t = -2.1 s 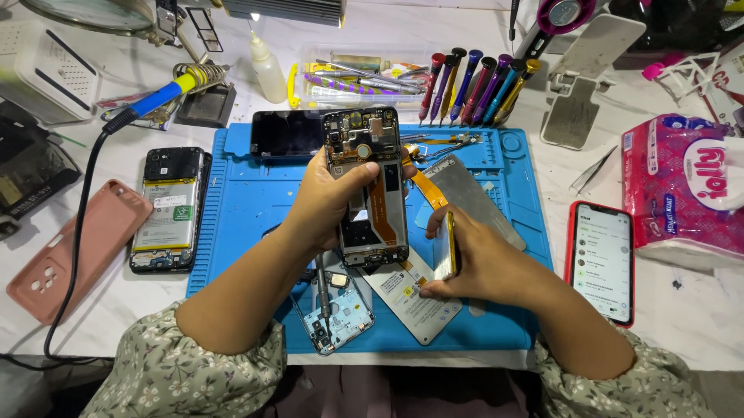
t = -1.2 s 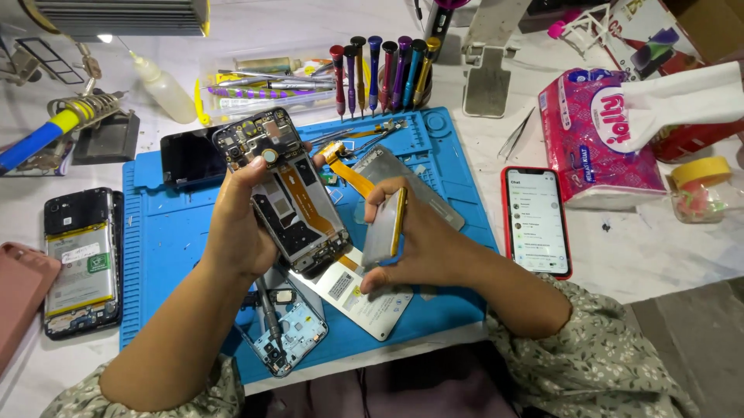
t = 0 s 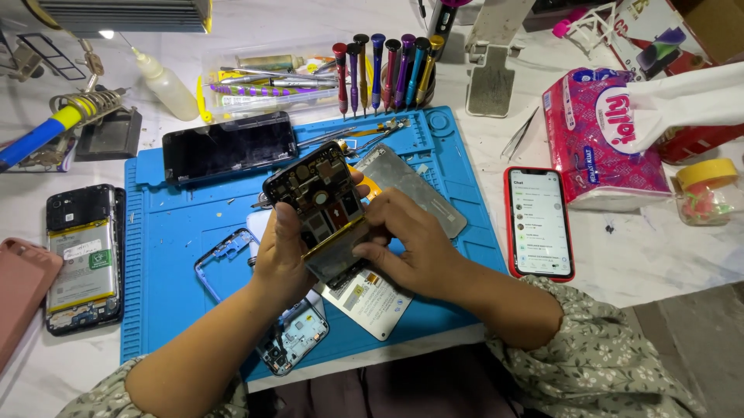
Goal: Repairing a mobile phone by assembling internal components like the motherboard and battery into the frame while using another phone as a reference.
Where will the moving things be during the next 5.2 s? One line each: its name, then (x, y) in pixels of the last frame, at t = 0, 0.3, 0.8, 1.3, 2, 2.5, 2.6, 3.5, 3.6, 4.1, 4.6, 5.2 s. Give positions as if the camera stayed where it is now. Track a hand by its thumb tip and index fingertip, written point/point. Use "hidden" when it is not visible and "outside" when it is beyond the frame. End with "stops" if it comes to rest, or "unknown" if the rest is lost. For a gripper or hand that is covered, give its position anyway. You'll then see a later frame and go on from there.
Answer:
open phone frame with motherboard: (323, 214) (327, 216) (321, 217) (323, 218) (333, 220) (329, 222) (325, 223) (297, 213) (299, 217) (306, 224) (331, 190) (327, 224)
yellow-edged battery with orange flex cable: (341, 247) (347, 243) (340, 246) (341, 245) (345, 241) (342, 249) (340, 247) (321, 235) (322, 238) (325, 243) (343, 218) (342, 244)
left hand: (277, 206)/(342, 173) (272, 206)/(350, 175) (271, 210)/(340, 174) (266, 208)/(323, 163) (326, 246)/(334, 170) (358, 263)/(340, 174) (358, 250)/(336, 174) (318, 218)/(322, 169) (316, 219)/(321, 169) (322, 223)/(329, 180) (332, 221)/(331, 179) (353, 281)/(359, 181)
right hand: (355, 245)/(367, 228) (361, 234)/(372, 228) (355, 242)/(366, 224) (355, 239)/(369, 227) (358, 236)/(377, 227) (360, 238)/(372, 230) (359, 239)/(371, 226) (351, 255)/(356, 221) (352, 255)/(366, 213) (358, 250)/(342, 250) (371, 231)/(350, 219) (348, 256)/(347, 237)

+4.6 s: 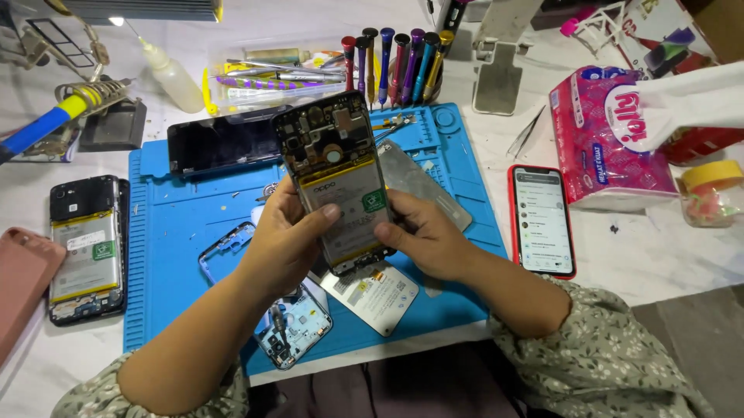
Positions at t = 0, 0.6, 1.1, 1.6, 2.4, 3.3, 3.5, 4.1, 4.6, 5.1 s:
open phone frame with motherboard: (335, 182) (331, 217) (348, 204) (347, 210) (354, 213) (347, 227) (345, 230) (347, 233) (346, 228) (293, 187)
yellow-edged battery with orange flex cable: (346, 211) (344, 237) hidden hidden hidden (346, 254) (342, 257) (343, 259) (341, 254) (416, 205)
left hand: (335, 213)/(335, 172) (356, 273)/(364, 174) (376, 270)/(367, 171) (367, 286)/(366, 178) (369, 283)/(374, 178) (337, 242)/(379, 204) (315, 225)/(383, 213) (315, 221)/(373, 216) (313, 212)/(367, 213) (259, 156)/(320, 147)
right hand: (374, 224)/(353, 213) (351, 249)/(350, 231) (360, 243)/(364, 191) (361, 239)/(365, 196) (367, 235)/(364, 208) (373, 218)/(375, 200) (370, 217)/(374, 200) (364, 225)/(373, 210) (376, 218)/(378, 220) (430, 170)/(455, 149)

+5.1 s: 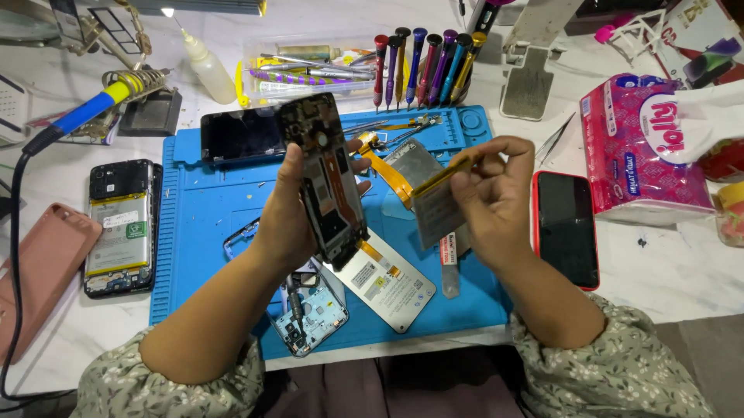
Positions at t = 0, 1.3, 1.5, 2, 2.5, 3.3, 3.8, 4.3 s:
open phone frame with motherboard: (323, 180) (285, 167) (288, 167) (284, 164) (292, 166) (292, 168) (290, 170) (283, 163)
yellow-edged battery with orange flex cable: (442, 204) (427, 220) stops
smartphone in red case: (565, 230) (565, 230) (565, 230) (565, 230) (565, 230) (544, 224) stops
left hand: (293, 148)/(351, 142) (292, 138)/(299, 116) (293, 140)/(309, 120) (292, 141)/(304, 120) (298, 143)/(308, 121) (300, 145)/(309, 125) (295, 144)/(312, 126) (290, 139)/(290, 113)
right hand: (460, 170)/(486, 150) (582, 241)/(556, 220) (606, 234)/(580, 213) (624, 228)/(599, 207) (630, 224)/(612, 207) (587, 228)/(568, 207) (607, 224)/(584, 210) (586, 251)/(570, 236)

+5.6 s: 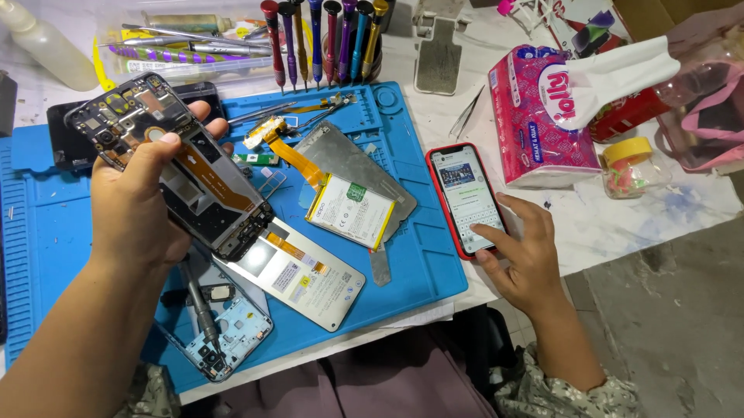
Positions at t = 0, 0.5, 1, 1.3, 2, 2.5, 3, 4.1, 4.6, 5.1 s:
left hand: (177, 138)/(181, 111) (178, 139)/(177, 109) (177, 139)/(187, 115) (181, 140)/(186, 113) (180, 142)/(195, 119) (179, 139)/(178, 110) (178, 139)/(182, 112) (175, 140)/(178, 111) (172, 142)/(181, 115) (167, 140)/(180, 118)
right hand: (479, 249)/(476, 226) (509, 240)/(495, 220) (483, 259)/(473, 223) (481, 264)/(468, 225) (511, 243)/(495, 231) (515, 245)/(501, 232) (502, 249)/(493, 231) (508, 227)/(506, 209) (509, 214)/(482, 188) (481, 185)/(438, 159)

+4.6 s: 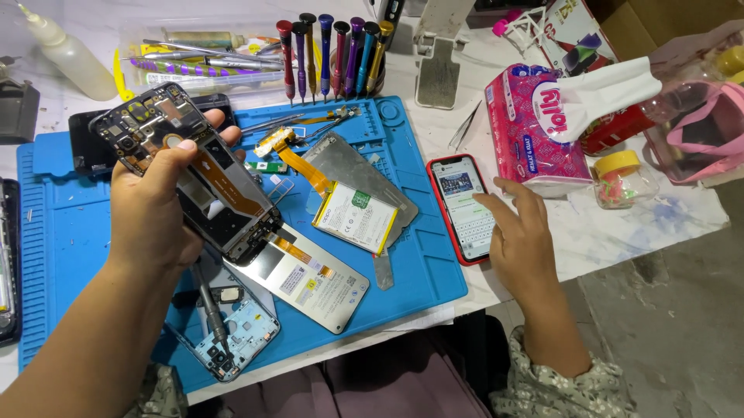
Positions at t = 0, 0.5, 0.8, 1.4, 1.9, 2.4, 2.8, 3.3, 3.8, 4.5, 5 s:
open phone frame with motherboard: (188, 173) (182, 172) (182, 172) (183, 171) (185, 172) (185, 172) (184, 172) (184, 174) (184, 173) (256, 219) (277, 220)
left hand: (194, 146)/(203, 122) (190, 144)/(201, 125) (190, 144)/(201, 125) (192, 145)/(203, 126) (193, 145)/(202, 124) (192, 146)/(200, 124) (192, 145)/(203, 126) (192, 145)/(202, 125) (191, 146)/(202, 126) (245, 163)/(254, 162) (255, 174)/(224, 127)
right hand: (507, 220)/(481, 196) (480, 193)/(438, 168) (494, 190)/(456, 163) (509, 194)/(489, 167) (514, 196)/(494, 170) (512, 196)/(493, 173) (511, 192)/(492, 173) (513, 195)/(492, 177) (513, 196)/(493, 179) (511, 192)/(491, 178) (498, 189)/(500, 181)

